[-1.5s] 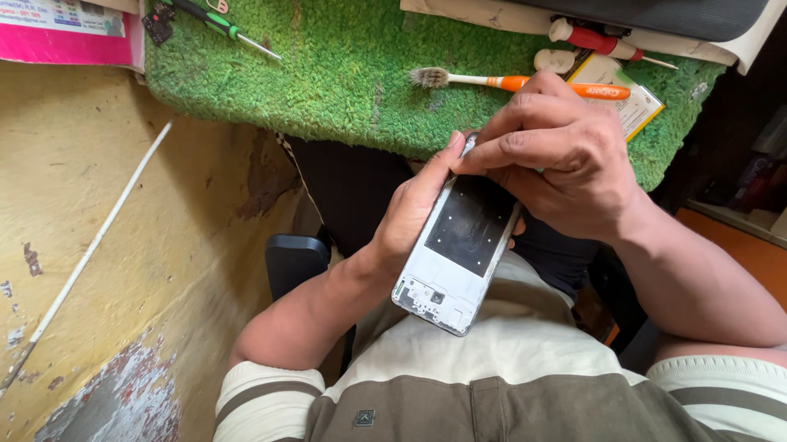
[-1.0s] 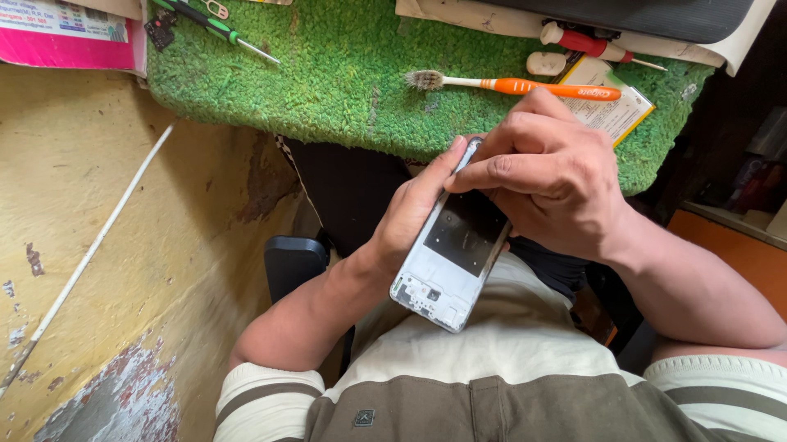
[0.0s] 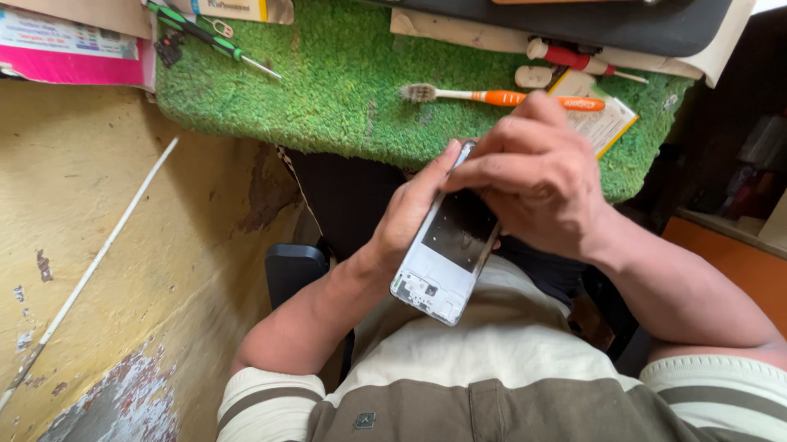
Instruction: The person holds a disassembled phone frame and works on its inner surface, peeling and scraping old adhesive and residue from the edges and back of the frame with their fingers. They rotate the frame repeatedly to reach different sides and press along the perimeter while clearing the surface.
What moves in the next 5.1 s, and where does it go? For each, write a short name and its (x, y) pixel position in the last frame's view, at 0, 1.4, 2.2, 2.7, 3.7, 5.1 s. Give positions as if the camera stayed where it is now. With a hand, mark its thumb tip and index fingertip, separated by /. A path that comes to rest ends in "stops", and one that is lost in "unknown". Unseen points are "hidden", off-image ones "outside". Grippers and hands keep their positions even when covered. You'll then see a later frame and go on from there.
silver phone frame with black panel: (455, 235) (460, 239) (457, 236) (457, 231) (448, 225) (434, 222)
left hand: (448, 143)/(499, 176) (449, 146)/(503, 163) (442, 148)/(499, 157) (454, 131)/(512, 163) (446, 136)/(507, 124) (427, 118)/(497, 109)
right hand: (471, 179)/(452, 175) (481, 187)/(461, 186) (474, 177)/(458, 177) (483, 165)/(463, 164) (467, 193)/(442, 189) (432, 210)/(409, 204)

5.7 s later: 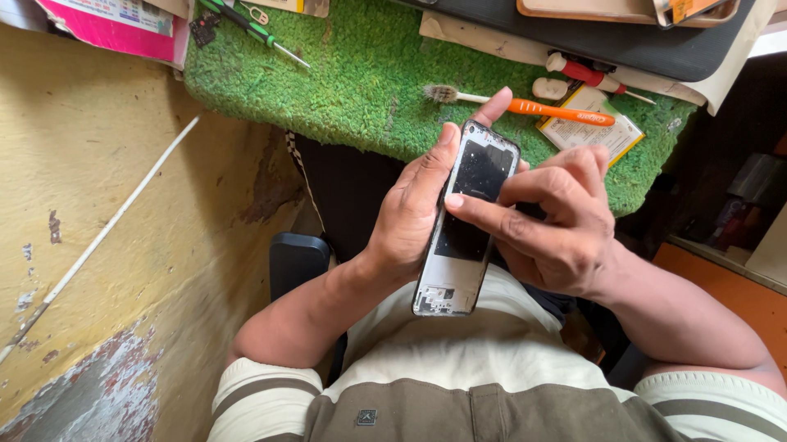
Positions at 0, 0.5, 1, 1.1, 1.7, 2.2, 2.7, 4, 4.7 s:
silver phone frame with black panel: (466, 221) (444, 204) (443, 192) (443, 183) (449, 153) (510, 104) (516, 88) (530, 62) (498, 112)
left hand: (440, 127)/(500, 102) (412, 118)/(468, 81) (391, 107)/(453, 71) (383, 98)/(450, 62) (364, 89)/(431, 52) (440, 135)/(433, 142) (394, 75)/(400, 86) (495, 227)/(452, 72) (474, 236)/(419, 82)
right hand: (489, 218)/(460, 207) (464, 241)/(438, 228) (471, 237)/(452, 231) (514, 180)/(489, 175) (479, 183)/(498, 202) (511, 150)/(537, 177) (531, 129)/(535, 150) (534, 115)/(571, 132) (523, 156)/(564, 163)

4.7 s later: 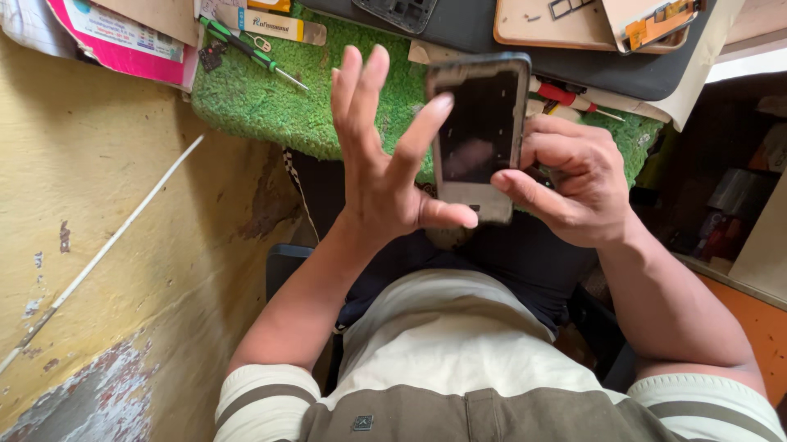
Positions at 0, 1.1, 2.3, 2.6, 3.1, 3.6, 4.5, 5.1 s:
silver phone frame with black panel: (478, 139) (464, 142) (427, 120) (401, 98) outside outside outside outside
left hand: (463, 228)/(421, 122) (425, 172)/(402, 74) (362, 95)/(326, 25) (342, 56)/outside outside outside outside outside
right hand: (498, 170)/(528, 175) (489, 176)/(502, 180) (464, 164)/(481, 162) (446, 146)/(457, 149) (416, 58)/(426, 86) outside (461, 31)/(452, 1) (444, 44)/(436, 24)

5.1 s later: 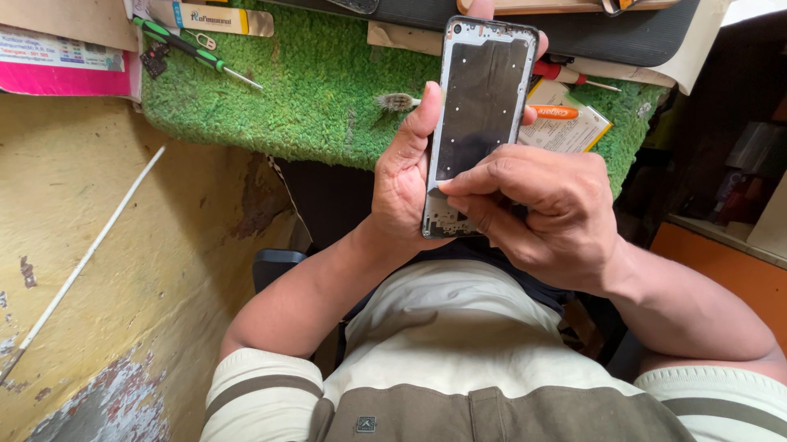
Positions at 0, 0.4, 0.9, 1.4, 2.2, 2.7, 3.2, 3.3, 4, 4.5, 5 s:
silver phone frame with black panel: (480, 129) (477, 125) (476, 126) (478, 134) (486, 169) (482, 170) (480, 171) (478, 172) (465, 160) (349, 123) (333, 119)
small metal scraping blade: (443, 184) (440, 175) (438, 181) (441, 178) hidden hidden hidden hidden (461, 189) hidden hidden
left hand: (423, 85)/(498, 75) (417, 83)/(499, 101) (414, 86)/(496, 101) (428, 89)/(488, 54) (453, 114)/(506, 128) (452, 113)/(506, 115) (452, 122)/(501, 100) (454, 120)/(501, 107) (430, 106)/(473, 67) (276, 102)/(281, 38) (263, 119)/(255, 50)
right hand: (462, 196)/(456, 188) (460, 176)/(459, 169) (458, 184)/(456, 177) (471, 175)/(461, 163) (475, 193)/(455, 181) (466, 192)/(445, 185) (471, 240)/(440, 232) (467, 213)/(436, 201) (491, 174)/(481, 175) (400, 263)/(411, 240) (414, 222)/(415, 219)

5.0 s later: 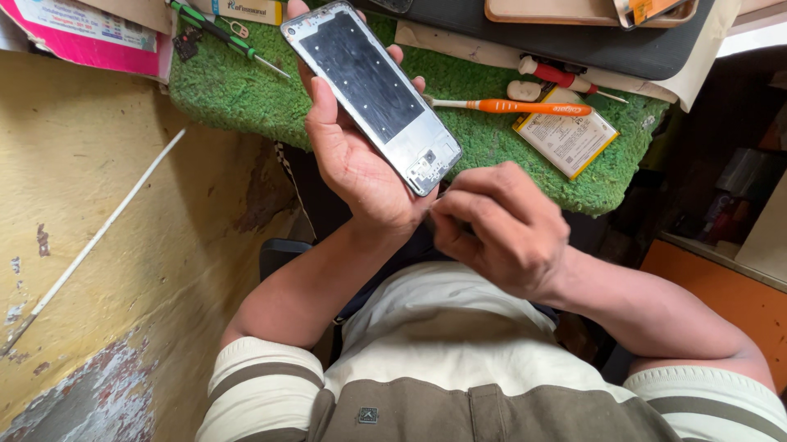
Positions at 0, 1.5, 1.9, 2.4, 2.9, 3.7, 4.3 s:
silver phone frame with black panel: (371, 97) (514, 149) (503, 143) (497, 134) (495, 129) (500, 141) (498, 137)
small metal scraping blade: hidden (475, 218) (458, 223) hidden hidden hidden hidden
left hand: (309, 89)/(303, 25) (473, 101)/(537, 82) (472, 102)/(517, 52) (460, 86)/(514, 64) (455, 84)/(511, 76) (480, 95)/(518, 63) (477, 89)/(520, 63)
right hand: (441, 203)/(445, 197) (502, 223)/(489, 200) (483, 222)/(478, 205) (474, 240)/(465, 221) (478, 225)/(463, 213) (477, 221)/(461, 216) (483, 218)/(468, 209)

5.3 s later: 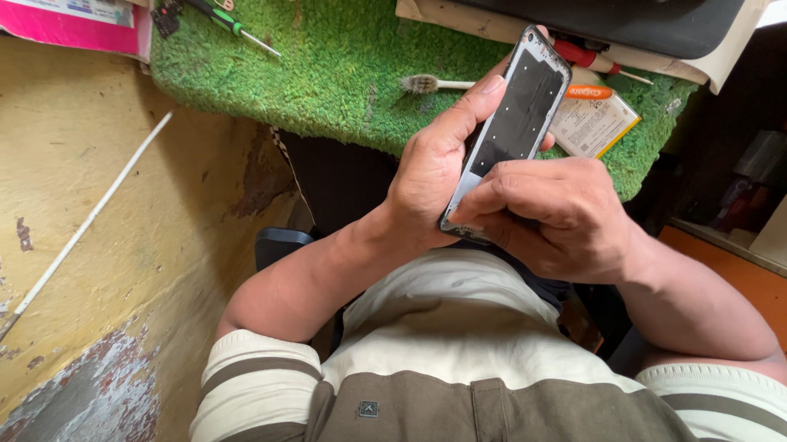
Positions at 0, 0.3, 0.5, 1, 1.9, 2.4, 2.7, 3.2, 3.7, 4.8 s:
silver phone frame with black panel: (504, 139) (503, 135) (504, 134) (503, 140) (494, 143) (494, 133) (457, 107) (573, 26) (559, 22) outside
small metal scraping blade: hidden hidden hidden hidden hidden hidden hidden (574, 165) hidden (587, 130)
left hand: (484, 85)/(533, 57) (479, 81)/(524, 49) (481, 80)/(527, 48) (487, 86)/(530, 60) (476, 83)/(529, 83) (459, 85)/(514, 55) (393, 62)/(473, 55) (442, 72)/(495, 44) (513, 147)/(492, 126) (496, 117)/(473, 118)
right hand: (475, 219)/(468, 217) (474, 212)/(469, 206) (476, 212)/(469, 207) (473, 222)/(459, 222) (466, 221)/(461, 222) (588, 142)/(573, 142) (538, 117)/(519, 116) (613, 71)/(602, 82) (606, 60)/(591, 71) (624, 63)/(632, 54)

